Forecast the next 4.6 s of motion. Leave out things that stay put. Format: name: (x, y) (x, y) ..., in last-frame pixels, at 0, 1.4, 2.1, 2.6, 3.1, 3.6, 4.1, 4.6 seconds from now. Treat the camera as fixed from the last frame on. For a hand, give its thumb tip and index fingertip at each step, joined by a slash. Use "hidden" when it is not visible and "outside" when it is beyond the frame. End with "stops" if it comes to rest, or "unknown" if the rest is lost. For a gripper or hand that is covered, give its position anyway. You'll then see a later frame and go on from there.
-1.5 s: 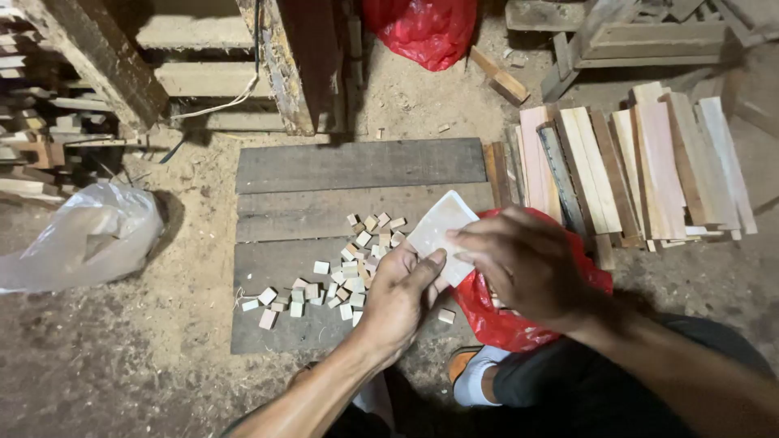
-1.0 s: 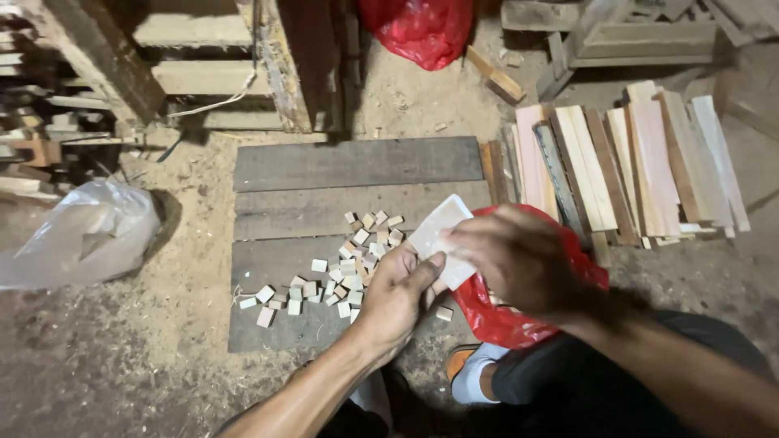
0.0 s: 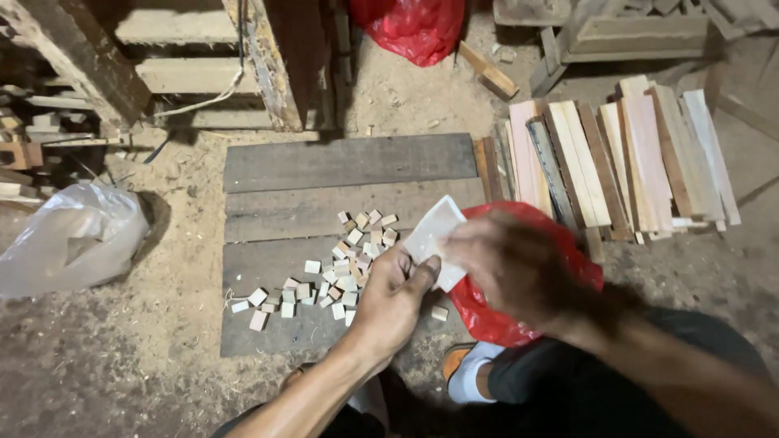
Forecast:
folded white sandpaper: (438, 241) (439, 244) (440, 242) (425, 230) (433, 238) (403, 217) (397, 219) (439, 205)
small tan wooden block: hidden hidden hidden (492, 217) (482, 227) (464, 217) hidden hidden
left hand: (436, 266)/(443, 240) (429, 270)/(439, 243) (435, 267)/(435, 292) (416, 253)/(413, 209) (427, 263)/(421, 204) (401, 230)/(388, 177) (397, 231)/(382, 179) (437, 221)/(425, 168)
right hand: (455, 253)/(451, 246) (471, 219)/(466, 214) (465, 214)/(466, 210) (498, 246)/(494, 197) (483, 255)/(468, 212) (465, 237)/(461, 207) (395, 260)/(397, 258) (427, 269)/(420, 257)

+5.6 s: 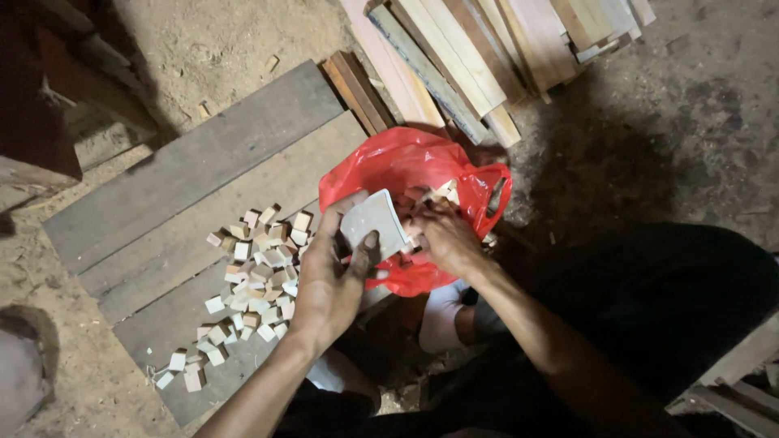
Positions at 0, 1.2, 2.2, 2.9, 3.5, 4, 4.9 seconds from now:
folded white sandpaper: (375, 225) outside (237, 365) (262, 349) (239, 347) (236, 350) (254, 364)
small pinkish wooden block: hidden outside (223, 360) (239, 366) (230, 364) (218, 383) (203, 359)
left hand: (376, 239)/(369, 198) outside (246, 414)/(220, 336) (271, 392)/(248, 318) (250, 389)/(220, 312) (250, 397)/(228, 323) (261, 407)/(237, 328)
right hand: (417, 240)/(414, 239) outside (268, 364)/(212, 387) (290, 368)/(229, 398) (278, 366)/(223, 390) (256, 383)/(210, 410) (247, 349)/(188, 375)

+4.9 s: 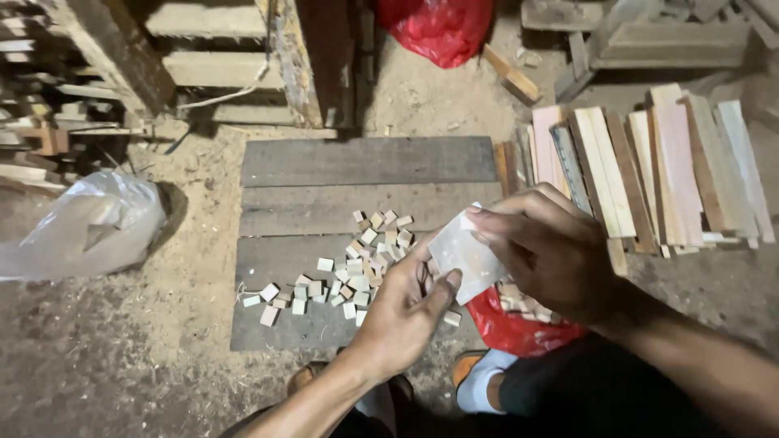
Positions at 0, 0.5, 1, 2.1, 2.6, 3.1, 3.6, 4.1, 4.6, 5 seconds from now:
folded white sandpaper: (467, 253) (459, 251) (454, 240) (454, 238) (463, 243) (466, 256) (463, 247) (455, 248) (450, 242) (461, 246)
small pinkish wooden block: (471, 220) (466, 228) (466, 234) (461, 243) (459, 249) (459, 253) (453, 266) (460, 258) (462, 254) (501, 202)
left hand: (458, 282)/(467, 228) (451, 279)/(457, 231) (448, 272)/(452, 224) (445, 277)/(456, 226) (449, 283)/(459, 228) (450, 299)/(472, 251) (443, 300)/(458, 231) (440, 290)/(454, 238) (438, 283)/(449, 228) (445, 276)/(451, 216)
right hand: (487, 233)/(473, 218) (476, 235)/(469, 234) (474, 246)/(477, 236) (470, 258)/(451, 252) (452, 268)/(451, 262) (465, 275)/(452, 270) (451, 279)/(445, 278) (465, 278)/(453, 271) (469, 273)/(452, 270) (507, 223)/(498, 183)

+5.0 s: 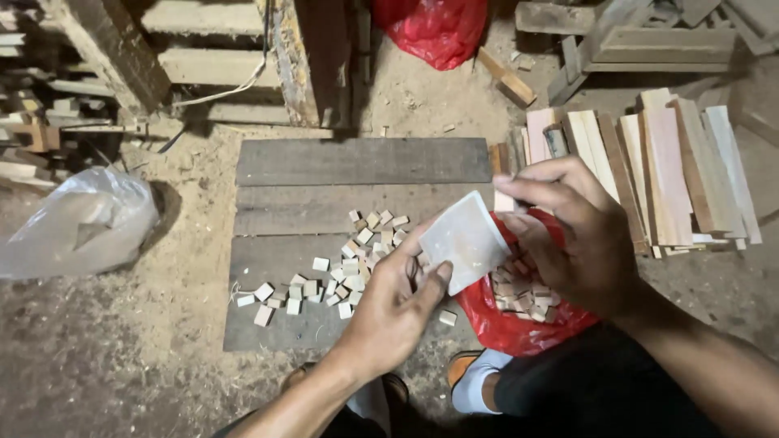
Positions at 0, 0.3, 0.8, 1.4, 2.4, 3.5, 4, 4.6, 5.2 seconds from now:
folded white sandpaper: (464, 242) (460, 240) (448, 233) (462, 242) (453, 241) (462, 242) (453, 232) (461, 242) (456, 240)
small pinkish wooden block: (504, 200) (483, 230) (478, 232) (478, 198) (459, 246) (484, 227) (488, 230) (456, 240) (464, 215)
right hand: (509, 221)/(502, 181) (490, 256)/(500, 230) (485, 256)/(482, 238) (488, 219)/(483, 206) (466, 255)/(467, 252) (486, 252)/(503, 222) (491, 254)/(500, 224) (471, 244)/(473, 247) (478, 232)/(474, 222)

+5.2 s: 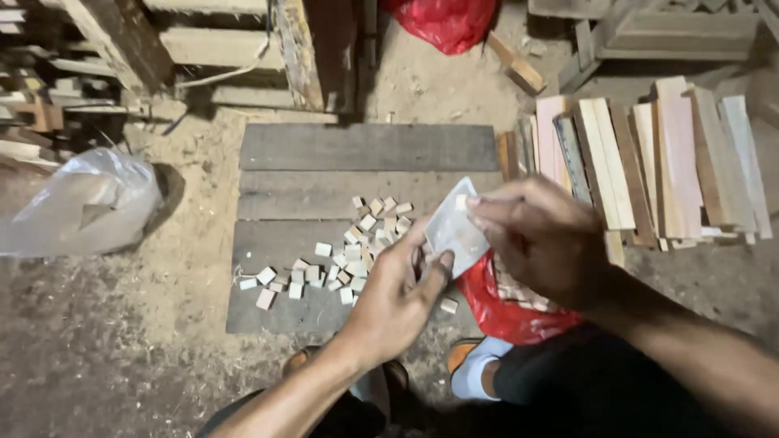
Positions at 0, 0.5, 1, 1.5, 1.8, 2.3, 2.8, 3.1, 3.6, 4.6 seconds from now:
folded white sandpaper: (458, 229) (458, 227) (448, 220) (460, 230) (458, 225) (456, 221) (454, 224) (455, 222) (449, 223) (417, 193)
small pinkish wooden block: (466, 203) (477, 191) (500, 205) (470, 205) (468, 213) (468, 213) (467, 213) (466, 208) (469, 192) (503, 200)
left hand: (446, 267)/(457, 210) (447, 269)/(451, 198) (439, 264)/(437, 186) (452, 269)/(460, 200) (449, 266)/(459, 198) (438, 272)/(446, 192) (446, 260)/(459, 205) (444, 265)/(451, 201) (436, 261)/(453, 213) (404, 235)/(409, 177)
right hand: (480, 220)/(476, 211) (485, 204)/(480, 198) (513, 216)/(498, 193) (482, 215)/(478, 202) (483, 222)/(471, 223) (510, 205)/(476, 179) (478, 230)/(474, 209) (487, 220)/(470, 208) (486, 209)/(470, 193) (513, 229)/(518, 173)

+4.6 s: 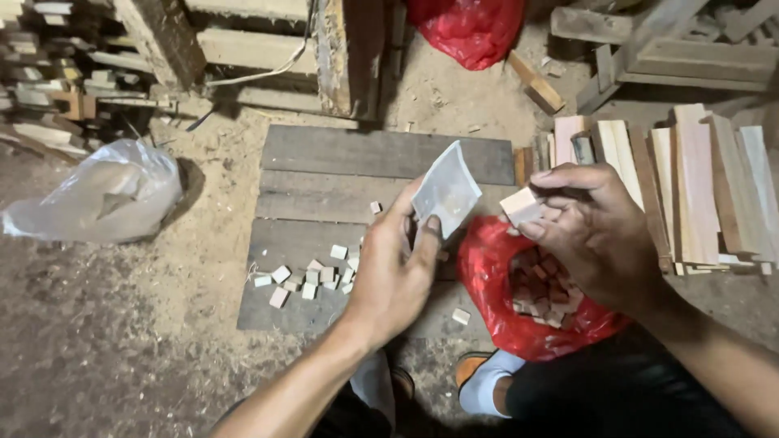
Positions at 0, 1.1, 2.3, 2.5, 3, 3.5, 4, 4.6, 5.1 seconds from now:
folded white sandpaper: (446, 191) (437, 185) (563, 243) (565, 236) (559, 230) (552, 215) (553, 214) (557, 226) (485, 214)
small pinkish wooden block: (522, 208) hidden (444, 199) (444, 199) (444, 199) (444, 199) (444, 199) (444, 199) hidden
small cream wooden block: hidden hidden hidden hidden hidden (524, 308) (524, 301) (607, 218) (504, 226)
left hand: (430, 231)/(438, 176) (420, 219)/(434, 173) (543, 258)/(566, 238) (545, 252)/(570, 231) (539, 244)/(563, 218) (534, 234)/(562, 203) (525, 233)/(558, 202) (536, 254)/(554, 208) (477, 246)/(492, 214)
right hand: (536, 233)/(544, 179) (428, 235)/(427, 225) (531, 303)/(535, 287) (534, 310)/(535, 294) (524, 321)/(529, 301) (528, 317)/(521, 290) (518, 311)/(518, 292) (594, 253)/(595, 202) (523, 245)/(516, 235)

